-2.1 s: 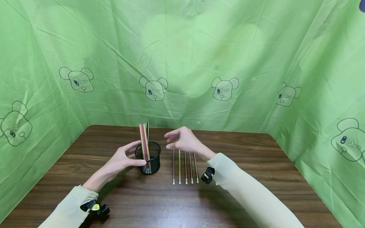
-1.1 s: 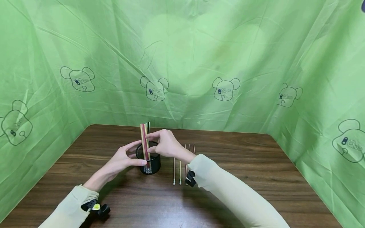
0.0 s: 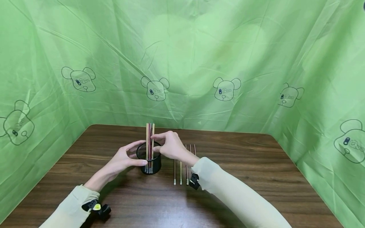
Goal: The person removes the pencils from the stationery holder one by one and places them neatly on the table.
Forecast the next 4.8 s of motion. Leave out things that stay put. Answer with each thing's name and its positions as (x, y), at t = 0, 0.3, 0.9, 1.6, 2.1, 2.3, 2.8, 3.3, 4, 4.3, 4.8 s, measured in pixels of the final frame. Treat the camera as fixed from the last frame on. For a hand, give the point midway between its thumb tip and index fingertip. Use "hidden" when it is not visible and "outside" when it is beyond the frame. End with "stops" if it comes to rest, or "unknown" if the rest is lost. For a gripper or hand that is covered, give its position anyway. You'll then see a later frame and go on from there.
yellow pencil: (153, 146) (154, 144) (151, 144) (156, 136) (160, 129) (161, 127) (166, 123) (177, 123) (190, 136) (196, 143) (202, 154)
right hand: (150, 143) (151, 142) (146, 143) (152, 132) (156, 125) (157, 123) (163, 119) (174, 118) (187, 132) (193, 139) (200, 149)

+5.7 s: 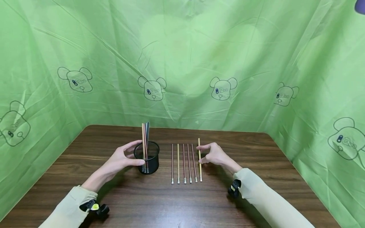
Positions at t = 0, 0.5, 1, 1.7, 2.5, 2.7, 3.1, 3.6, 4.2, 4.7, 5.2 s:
right hand: (198, 156) (197, 157) (197, 158) (196, 159) (196, 159) (196, 159) (197, 158) (196, 152) (182, 149) (165, 145) (152, 144)

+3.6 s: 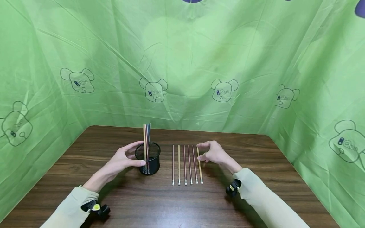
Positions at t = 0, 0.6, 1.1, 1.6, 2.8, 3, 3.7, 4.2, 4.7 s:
black pencil: (149, 141) (149, 141) (149, 141) (149, 141) (148, 141) (149, 141) (149, 142) (153, 138) (158, 134)
right hand: (197, 153) (183, 150) (166, 146) (153, 145) (144, 141) (145, 141) (145, 141) (149, 135) (154, 131)

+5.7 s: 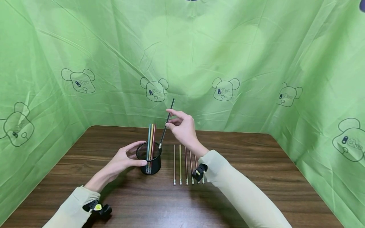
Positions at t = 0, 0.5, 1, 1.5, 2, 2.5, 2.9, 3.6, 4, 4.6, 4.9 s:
black pencil: (167, 124) (177, 125) (185, 134) (197, 143) (207, 154) (206, 157) (206, 160) stops
right hand: (164, 117) (174, 118) (184, 127) (195, 137) (205, 148) (205, 152) (205, 155) (204, 157) stops

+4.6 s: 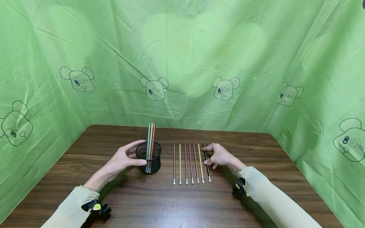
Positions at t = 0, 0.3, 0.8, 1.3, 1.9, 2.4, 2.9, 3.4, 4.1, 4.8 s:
red pencil: (153, 146) (153, 146) (153, 146) (153, 146) (153, 146) (153, 146) (153, 146) (152, 146) (152, 145) (156, 135)
right hand: (203, 158) (203, 158) (204, 158) (204, 154) (192, 148) (175, 145) (158, 143) (150, 143) (149, 144) (152, 135)

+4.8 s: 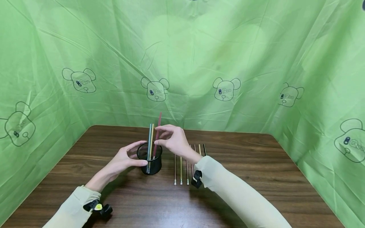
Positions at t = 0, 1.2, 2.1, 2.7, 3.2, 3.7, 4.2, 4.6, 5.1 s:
red pencil: (157, 136) (178, 121) (195, 132) (209, 143) (215, 154) (214, 159) (214, 161) stops
right hand: (153, 136) (173, 118) (193, 130) (206, 141) (213, 150) (212, 156) (211, 158) stops

